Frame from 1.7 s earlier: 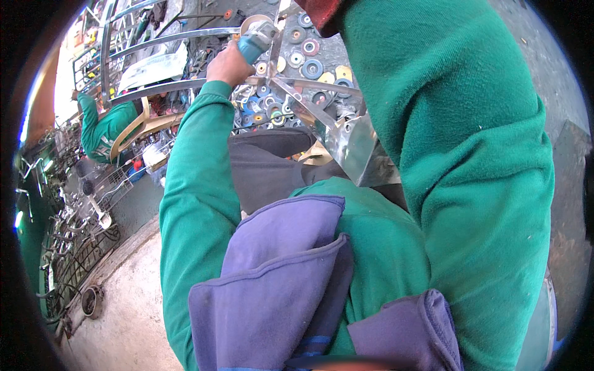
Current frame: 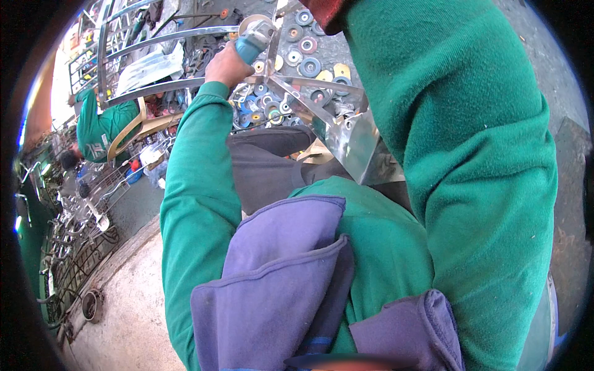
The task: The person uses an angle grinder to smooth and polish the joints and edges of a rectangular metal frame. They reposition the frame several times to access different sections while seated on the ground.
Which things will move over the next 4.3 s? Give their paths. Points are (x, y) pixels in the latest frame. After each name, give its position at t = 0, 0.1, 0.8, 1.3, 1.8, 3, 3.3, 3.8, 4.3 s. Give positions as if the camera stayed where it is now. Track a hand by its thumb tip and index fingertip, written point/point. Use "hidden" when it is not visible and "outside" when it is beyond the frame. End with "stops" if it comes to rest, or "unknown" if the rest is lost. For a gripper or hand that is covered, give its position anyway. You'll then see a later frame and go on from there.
blue angle grinder: (252, 41) (254, 41) (242, 38) (257, 39) (234, 26) outside outside (260, 3) (263, 2)
shiny steel chair frame: (278, 26) (277, 27) (268, 22) (272, 14) (268, 12) outside outside outside outside
left hand: (250, 69)/(232, 51) (251, 69)/(233, 50) (239, 68)/(223, 53) (249, 65)/(237, 49) (245, 56)/(219, 46) (253, 28)/(232, 14) (253, 28)/(234, 15) (258, 31)/(239, 16) (259, 30)/(242, 16)
right hand: (244, 137)/(244, 108) (245, 137)/(244, 107) (292, 23)/(294, 7) outside outside unknown

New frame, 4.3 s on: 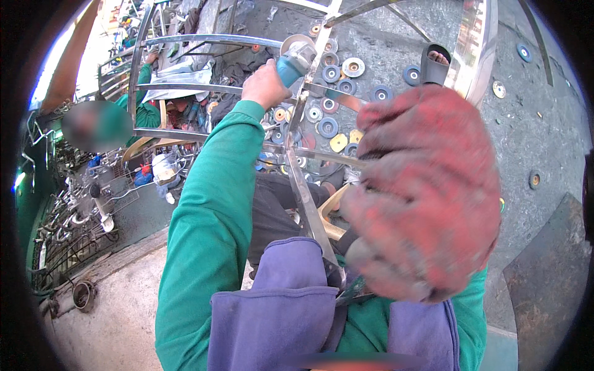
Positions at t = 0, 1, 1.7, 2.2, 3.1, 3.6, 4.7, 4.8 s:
blue angle grinder: (294, 61) hidden (293, 59) (294, 57) (290, 58) (289, 59) (298, 19) (300, 14)
shiny steel chair frame: (305, 88) (352, 77) (341, 80) (341, 79) (363, 80) (366, 77) (346, 71) (344, 71)
right hand: (367, 263)/(368, 192) (411, 258)/(373, 239) (410, 248)/(374, 235) (404, 246)/(371, 236) (399, 251)/(363, 236) (413, 262)/(369, 245) (410, 252)/(373, 239) (410, 251)/(372, 238)

